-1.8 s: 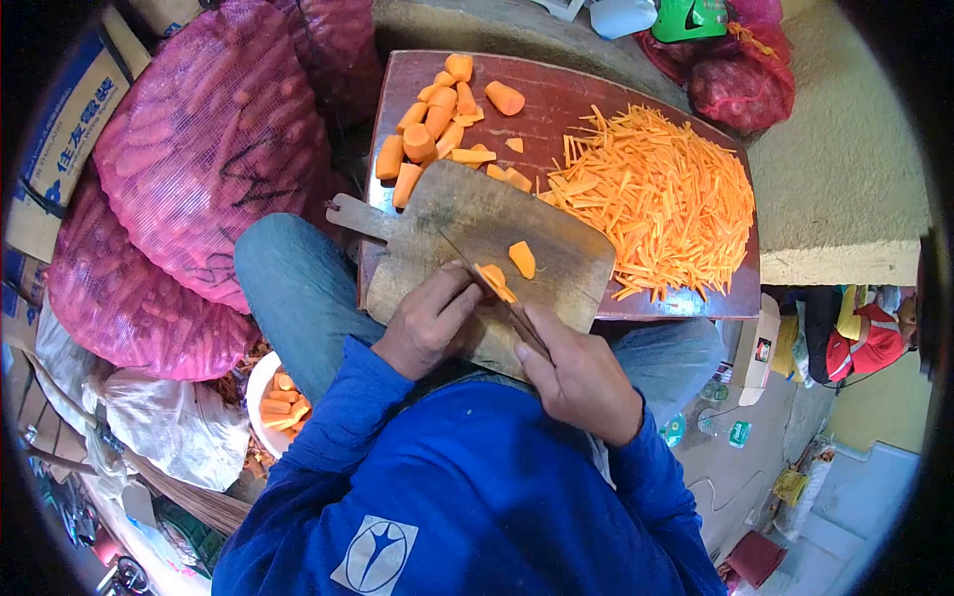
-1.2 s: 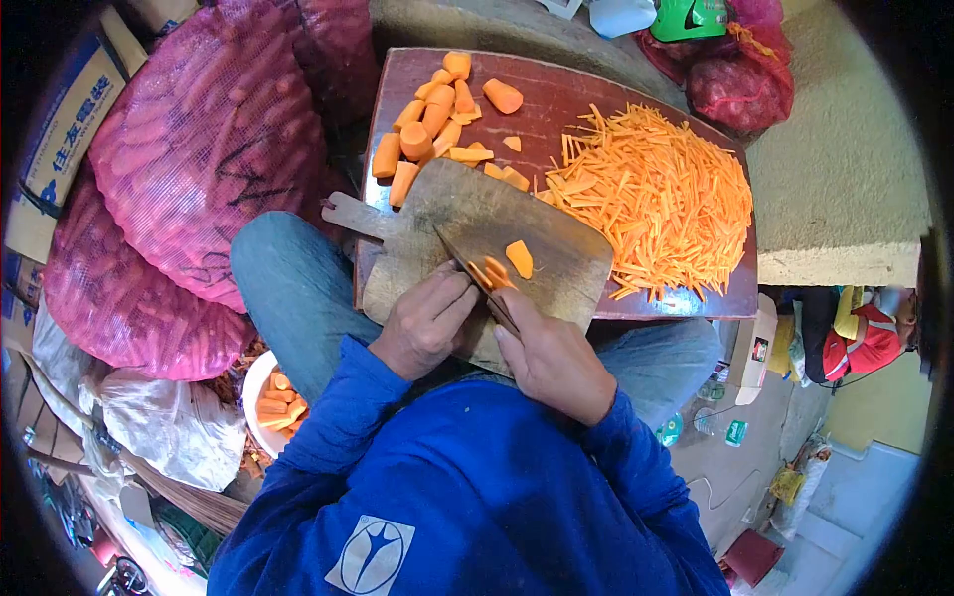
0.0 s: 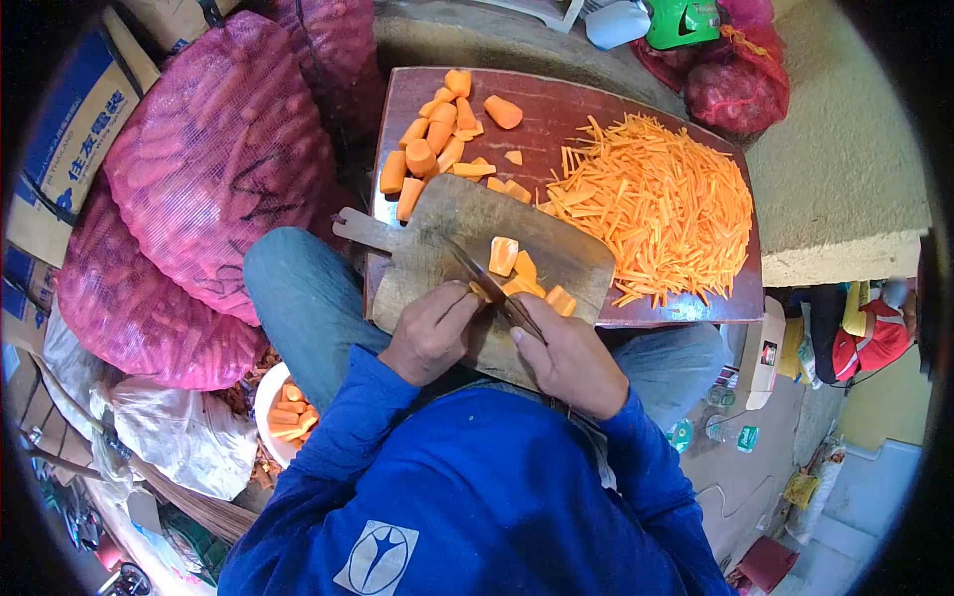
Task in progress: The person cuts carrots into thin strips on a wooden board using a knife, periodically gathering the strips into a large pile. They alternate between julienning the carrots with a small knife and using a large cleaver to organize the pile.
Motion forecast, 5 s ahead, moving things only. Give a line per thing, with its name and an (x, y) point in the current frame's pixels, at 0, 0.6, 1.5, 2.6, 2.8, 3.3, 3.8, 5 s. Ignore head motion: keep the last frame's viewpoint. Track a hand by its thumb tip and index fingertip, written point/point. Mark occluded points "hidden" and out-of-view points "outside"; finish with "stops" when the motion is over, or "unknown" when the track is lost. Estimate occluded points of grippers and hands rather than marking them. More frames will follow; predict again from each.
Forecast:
cleaver with wooden handle: (489, 288) (496, 307) (491, 303) (597, 309) (601, 311) (561, 303) (562, 248) (575, 240)
carrot chunk, sliced: (480, 292) (499, 299) (501, 298) (532, 297) (531, 294) (537, 277) (545, 210) (549, 168)
left hand: (465, 315)/(475, 294) (467, 319)/(477, 294) (466, 314)/(473, 298) (514, 326)/(517, 272) (514, 322)/(518, 268) (514, 310)/(534, 256) (527, 234)/(534, 189) (531, 309)/(540, 281)
right hand: (515, 339)/(517, 305) (525, 372)/(528, 329) (516, 358)/(516, 320) (620, 329)/(602, 323) (627, 324)/(605, 319) (584, 314)/(560, 312) (586, 245)/(562, 248) (612, 231)/(580, 230)

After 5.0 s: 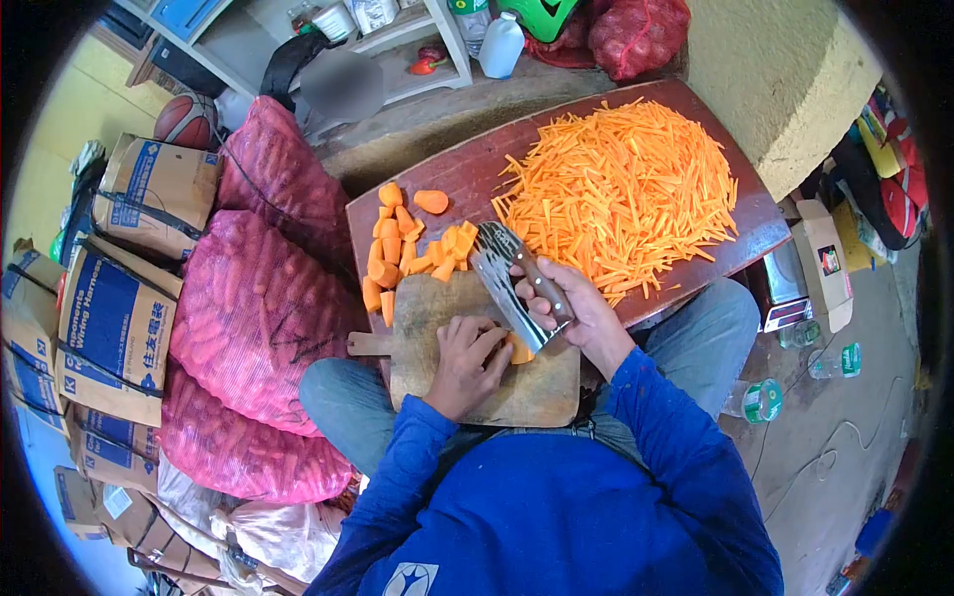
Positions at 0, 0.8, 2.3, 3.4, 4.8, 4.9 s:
cleaver with wooden handle: (514, 283) (520, 282) (523, 269) (525, 268) (471, 334) (468, 334)
small carrot chunk: (388, 229) (388, 229) (385, 228) (473, 336) stops
flat carrot slice: (520, 349) (486, 312) hidden hidden hidden hidden
left hand: (511, 357)/(504, 331) (490, 337)/(475, 305) (390, 238)/(379, 218) (478, 349)/(464, 331) (472, 371)/(474, 340) (472, 368)/(470, 339)
right hand: (542, 257)/(518, 270) (547, 256)/(522, 271) (550, 251)/(528, 260) (559, 249)/(533, 257) (500, 371)/(493, 345) (500, 375)/(493, 348)

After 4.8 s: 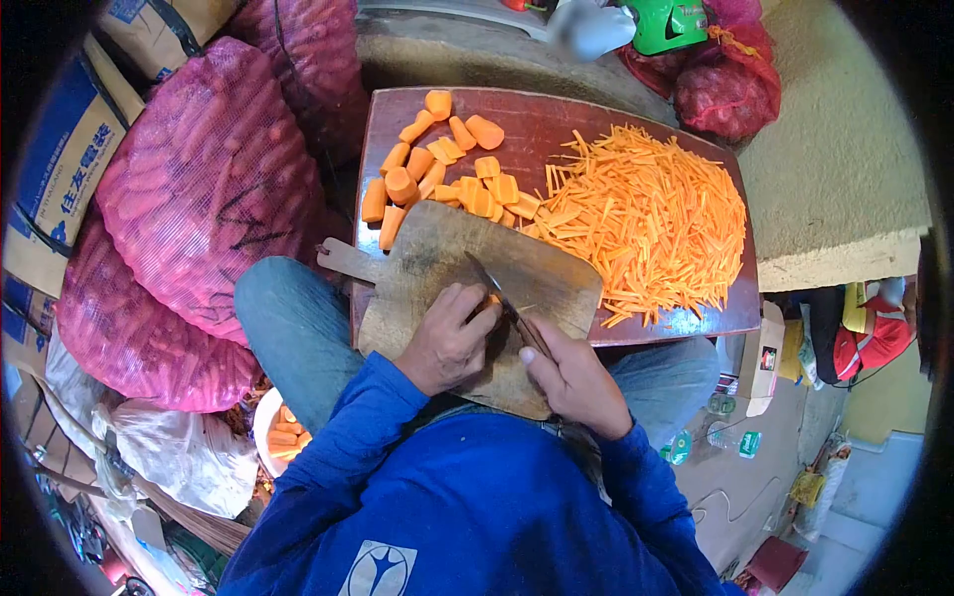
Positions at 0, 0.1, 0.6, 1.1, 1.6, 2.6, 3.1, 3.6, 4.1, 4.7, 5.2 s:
cleaver with wooden handle: (504, 301) (502, 300) (509, 317) (515, 317) (509, 324) (489, 299) (498, 314) (495, 312) (490, 309) (495, 312) (494, 317)
left hand: (476, 337)/(498, 307) (477, 335)/(494, 305) (479, 338)/(494, 309) (476, 336)/(488, 310) (477, 341)/(491, 308) (471, 330)/(483, 308) stops
right hand: (527, 355)/(520, 321) (527, 358)/(521, 324) (533, 377)/(529, 339) (543, 381)/(539, 342) (535, 385)/(532, 346) (513, 351)/(509, 318) (518, 372)/(515, 337) (526, 371)/(520, 338) (511, 361)/(508, 329) (521, 375)/(515, 338) (518, 368)/(509, 343)

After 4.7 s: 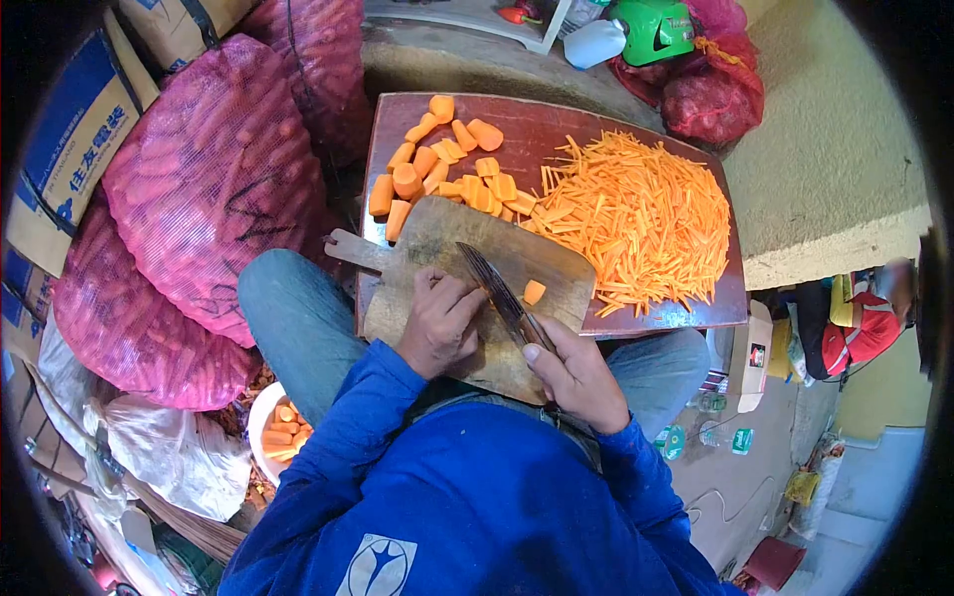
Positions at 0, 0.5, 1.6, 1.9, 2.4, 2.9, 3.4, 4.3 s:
cleaver with wooden handle: (499, 294) (498, 299) (541, 298) (536, 229) (540, 237) (533, 236) (532, 234) (527, 228)
small carrot chunk: (489, 299) (496, 291) (499, 245) (484, 182) (473, 159) stops
left hand: (469, 317)/(482, 293) (467, 315)/(485, 294) (499, 276)/(505, 240) (489, 205)/(494, 176) (477, 211)/(485, 208) (479, 211)/(481, 209) (487, 213)/(487, 212) (416, 186)/(418, 144)
right hand: (525, 352)/(517, 319) (521, 346)/(512, 325) (565, 300)/(542, 298) (562, 229)/(539, 229) (562, 239)/(544, 234) (561, 236)/(538, 236) stops

